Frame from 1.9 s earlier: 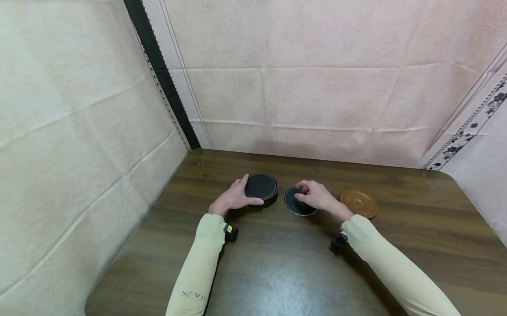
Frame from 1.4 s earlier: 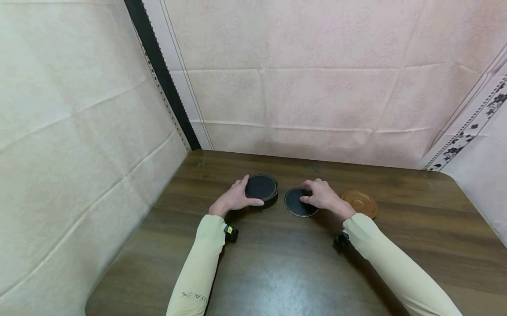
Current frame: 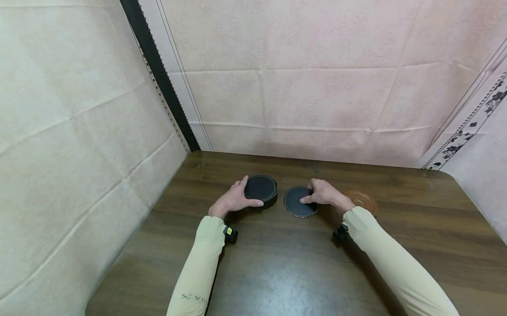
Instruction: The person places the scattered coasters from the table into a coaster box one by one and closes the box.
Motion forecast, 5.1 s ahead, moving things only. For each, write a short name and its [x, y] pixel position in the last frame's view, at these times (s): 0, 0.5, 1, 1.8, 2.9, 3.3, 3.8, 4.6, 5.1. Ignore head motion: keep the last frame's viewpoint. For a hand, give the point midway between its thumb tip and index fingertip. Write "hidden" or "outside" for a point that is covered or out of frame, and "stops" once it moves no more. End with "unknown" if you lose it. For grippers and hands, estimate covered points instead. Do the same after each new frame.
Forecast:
black round coaster: [301, 202] [300, 200] [298, 199] [296, 185] [281, 182] [273, 184] [270, 184] [266, 185] [263, 186]
right hand: [303, 195] [303, 186] [301, 186] [302, 175] [289, 173] [281, 175] [277, 175] [274, 175] [271, 177]

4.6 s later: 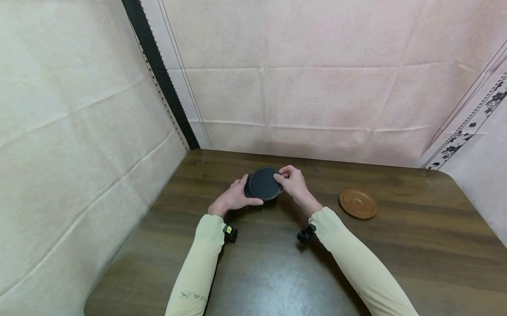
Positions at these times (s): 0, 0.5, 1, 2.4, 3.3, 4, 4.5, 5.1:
right hand: [274, 174] [271, 176] [272, 178] [287, 181] [320, 183] [341, 183] [353, 190] [359, 195]

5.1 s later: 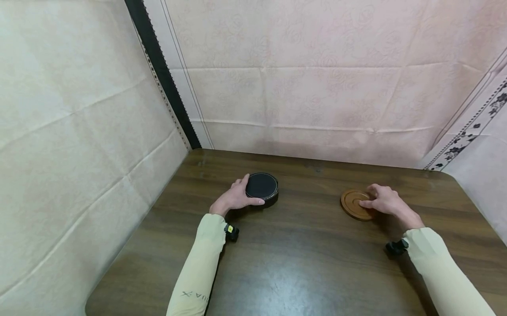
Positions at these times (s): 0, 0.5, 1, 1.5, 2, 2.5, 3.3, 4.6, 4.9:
brown wooden round coaster: [359, 205] [359, 204] [358, 204] [357, 199] [356, 197] [349, 194] [332, 183] [308, 180] [301, 180]
right hand: [361, 196] [363, 196] [362, 194] [362, 188] [357, 181] [350, 177] [340, 170] [315, 168] [308, 168]

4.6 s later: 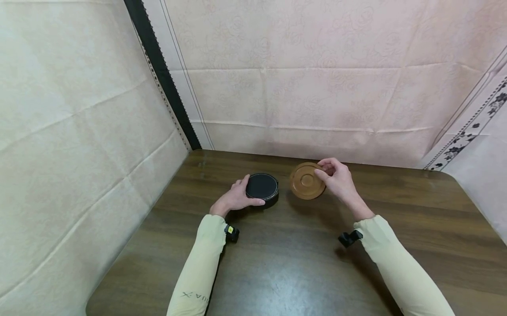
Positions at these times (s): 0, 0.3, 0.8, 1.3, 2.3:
brown wooden round coaster: [308, 181] [301, 181] [290, 182] [278, 182] [264, 182]
right hand: [315, 168] [308, 168] [297, 169] [285, 170] [272, 172]

